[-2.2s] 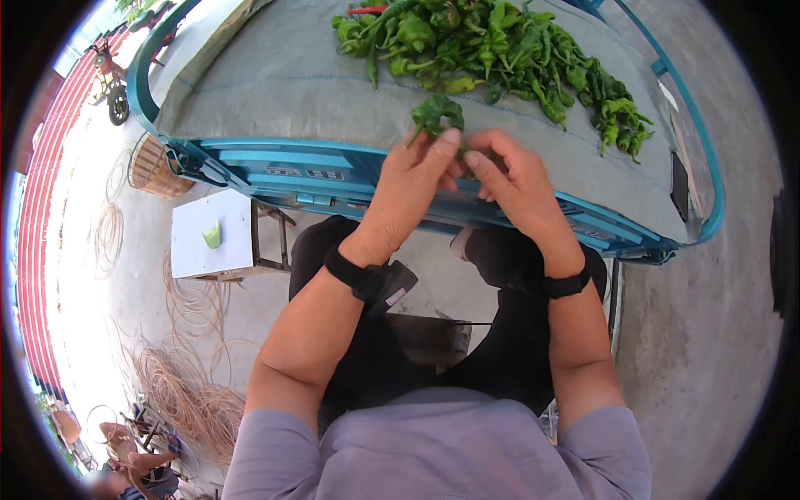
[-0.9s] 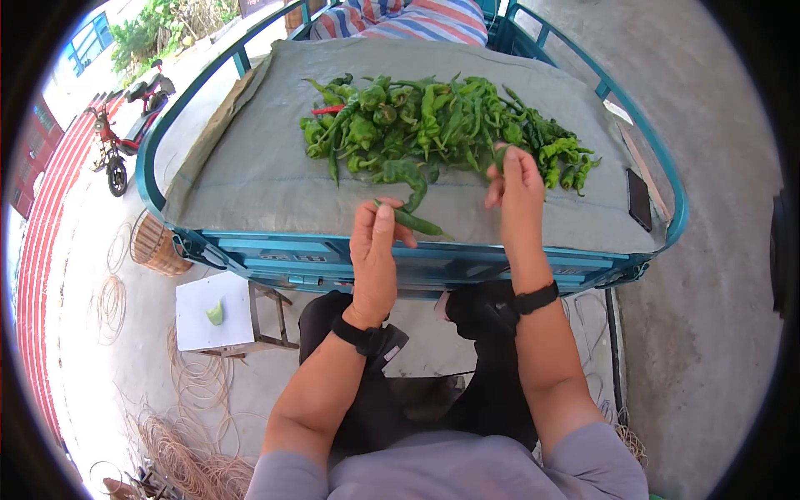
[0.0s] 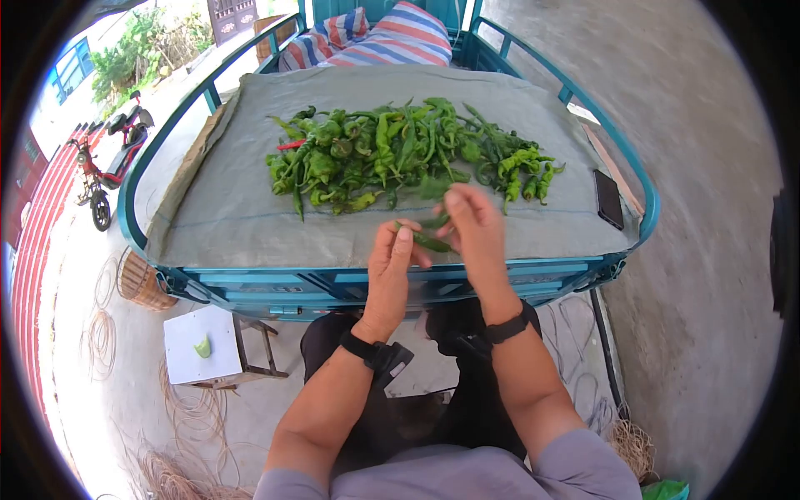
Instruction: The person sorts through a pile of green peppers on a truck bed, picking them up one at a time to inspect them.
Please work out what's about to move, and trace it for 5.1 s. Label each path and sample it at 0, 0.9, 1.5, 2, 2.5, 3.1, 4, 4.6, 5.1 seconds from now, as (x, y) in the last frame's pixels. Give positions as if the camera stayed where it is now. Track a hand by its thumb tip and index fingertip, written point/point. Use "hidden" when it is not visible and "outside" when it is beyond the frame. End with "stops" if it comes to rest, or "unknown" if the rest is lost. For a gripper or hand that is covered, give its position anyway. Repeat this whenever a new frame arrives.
slim green pepper: (429, 241) (401, 208) hidden hidden hidden hidden hidden hidden hidden
curved green pepper: hidden hidden hidden (447, 150) (478, 130) (523, 128) hidden hidden hidden
left hand: (404, 229)/(418, 231) (367, 217)/(377, 208) (409, 224)/(418, 216) (422, 225)/(430, 219) (433, 215)/(442, 207) (448, 213)/(454, 205) (455, 227)/(458, 216) stops
right hand: (451, 195)/(443, 192) (425, 223)/(420, 208) (442, 161)/(454, 133) (447, 150)/(448, 138) (496, 152)/(491, 139) (502, 150)/(502, 141) (452, 173)/(457, 170) (503, 150)/(506, 148) (530, 154)/(536, 149)

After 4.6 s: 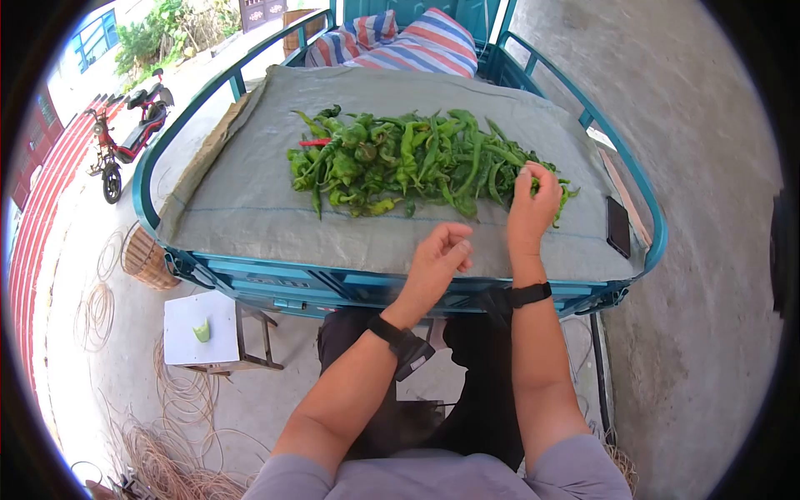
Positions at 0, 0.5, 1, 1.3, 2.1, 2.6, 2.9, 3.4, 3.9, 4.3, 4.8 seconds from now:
thin green pepper: hidden hidden (471, 170) (536, 145) hidden hidden hidden hidden hidden hidden hidden
small dark green pepper: hidden hidden hidden hidden hidden (537, 127) (514, 150) hidden hidden hidden hidden
left hand: (466, 243)/(471, 233) (465, 243)/(470, 233) (465, 245)/(469, 235) (444, 240)/(446, 229) (434, 235)/(435, 230) (431, 237)/(429, 233) (432, 238)/(426, 232) (433, 235)/(430, 232) stops
right hand: (523, 171)/(526, 170) (547, 177)/(554, 172) (481, 172)/(476, 159) (529, 162)/(536, 154) (475, 171)/(475, 156) (527, 138)/(532, 133) (528, 146)/(540, 139) unknown

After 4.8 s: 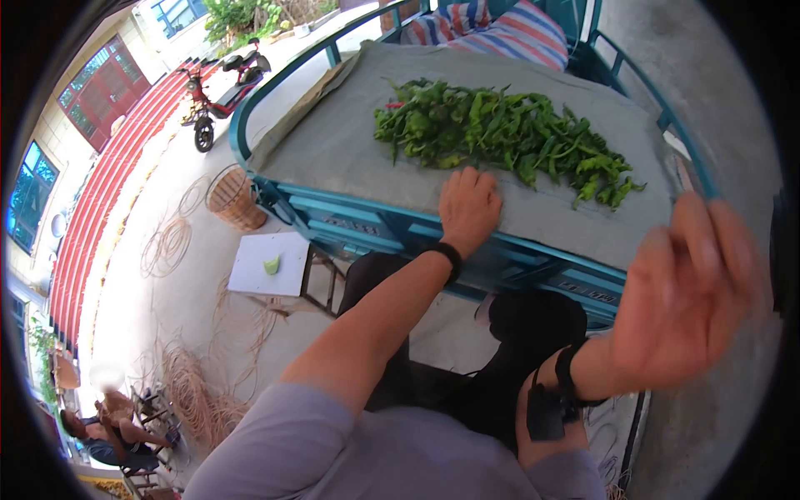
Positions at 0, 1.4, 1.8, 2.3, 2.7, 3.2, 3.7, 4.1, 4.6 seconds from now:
plump green pepper: hidden (509, 161) (524, 160) (553, 127) (549, 135) hidden hidden hidden hidden
left hand: (489, 191)/(491, 188) (475, 172)/(478, 161) (479, 171)/(473, 156) (476, 161)/(466, 147) (484, 172)/(479, 154) (484, 182)/(489, 167) (484, 186)/(491, 170) stops
right hand: (733, 273)/(748, 242) (569, 130)/(584, 128) (520, 177)/(533, 166) (556, 140)/(559, 141) (544, 144)/(555, 133) (509, 142)/(516, 135) (503, 143)/(514, 131) (502, 149)/(515, 143) (502, 132)/(511, 112)

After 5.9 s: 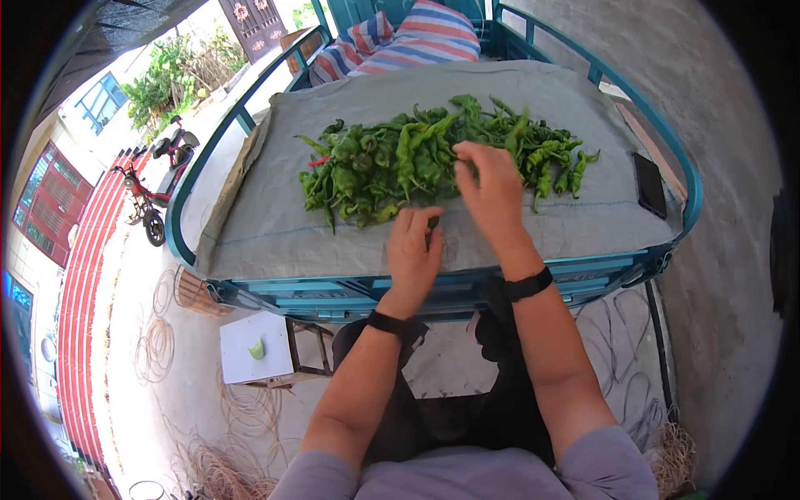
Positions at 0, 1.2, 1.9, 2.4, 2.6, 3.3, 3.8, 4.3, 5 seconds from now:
twisted light green pepper: (405, 154) (405, 154) (405, 148) (490, 111) (499, 126) (494, 134) (494, 134) (494, 134) hidden
right hand: (462, 165)/(462, 148) (441, 161)/(443, 149) (406, 177)/(411, 150) (485, 128)/(490, 115) (485, 135)/(510, 115) (427, 172)/(431, 162) (427, 178)/(438, 159) (419, 186)/(423, 164) (462, 149)/(463, 145)

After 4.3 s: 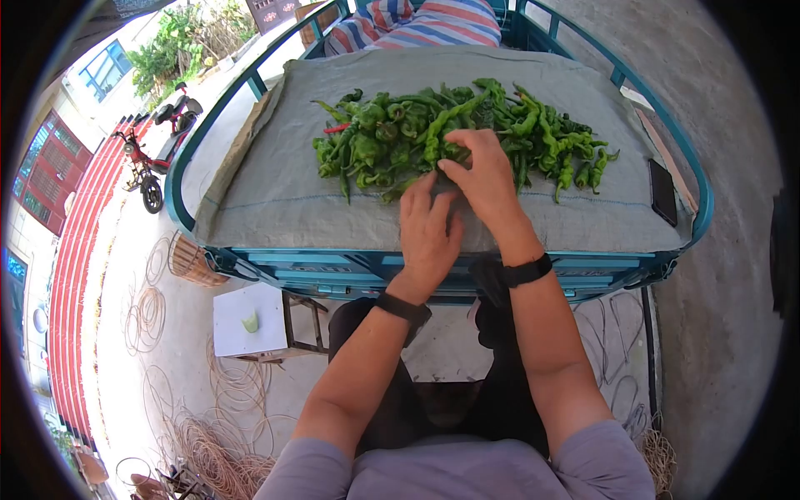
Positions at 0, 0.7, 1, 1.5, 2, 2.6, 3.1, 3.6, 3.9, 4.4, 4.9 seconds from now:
smooth dark green pepper: hidden (471, 143) (450, 149) (460, 132) (454, 137) (445, 146) (443, 158) (441, 152) (498, 133) hidden hidden
tapered light green pepper: hidden hidden hidden hidden hidden hidden hidden hidden (458, 141) (460, 144) (497, 116)
right hand: (447, 161)/(453, 140) (494, 129)/(494, 125) (476, 133)/(472, 132) (492, 129)/(486, 126) (484, 130)/(479, 126) (473, 137)/(468, 132) (467, 140)/(461, 138) (472, 134)/(465, 131) (505, 113)/(502, 103) (463, 153)/(469, 137) (525, 123)/(528, 119)

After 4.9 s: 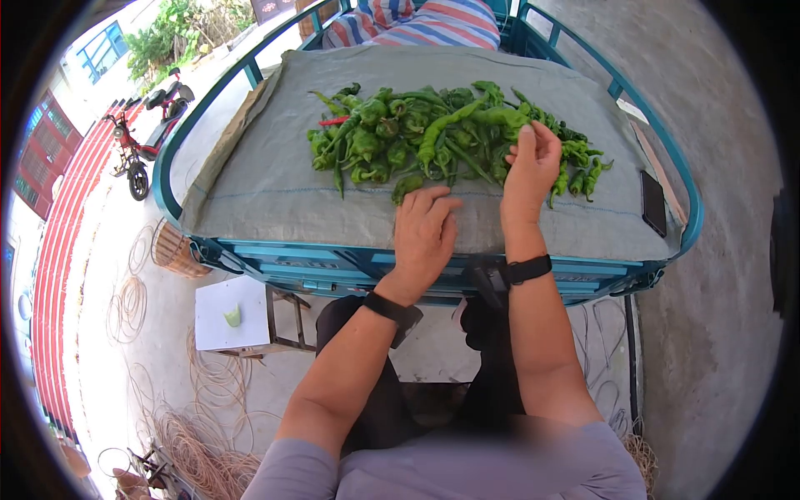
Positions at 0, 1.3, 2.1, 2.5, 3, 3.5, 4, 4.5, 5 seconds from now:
long wrinkled green pepper: hidden (435, 150) (521, 142) (533, 110) (524, 126) stops
small stubby green pepper: (408, 186) (408, 186) hidden hidden hidden (441, 156) (438, 165) (434, 174) (436, 180)
left hand: (448, 218)/(457, 203) (458, 201)/(437, 162) (454, 201)/(453, 180) (445, 208)/(445, 181) (442, 208)/(437, 174) (437, 204)/(441, 170) (437, 205)/(432, 159) (422, 205)/(416, 162) (424, 203)/(425, 172)
right hand: (527, 128)/(530, 124) (448, 166)/(448, 146) (565, 145)/(560, 137) (542, 134)/(551, 113) (467, 161)/(462, 145) (450, 172)/(442, 140) (432, 174)/(434, 157) (429, 187)/(428, 158) (427, 187)/(425, 161)

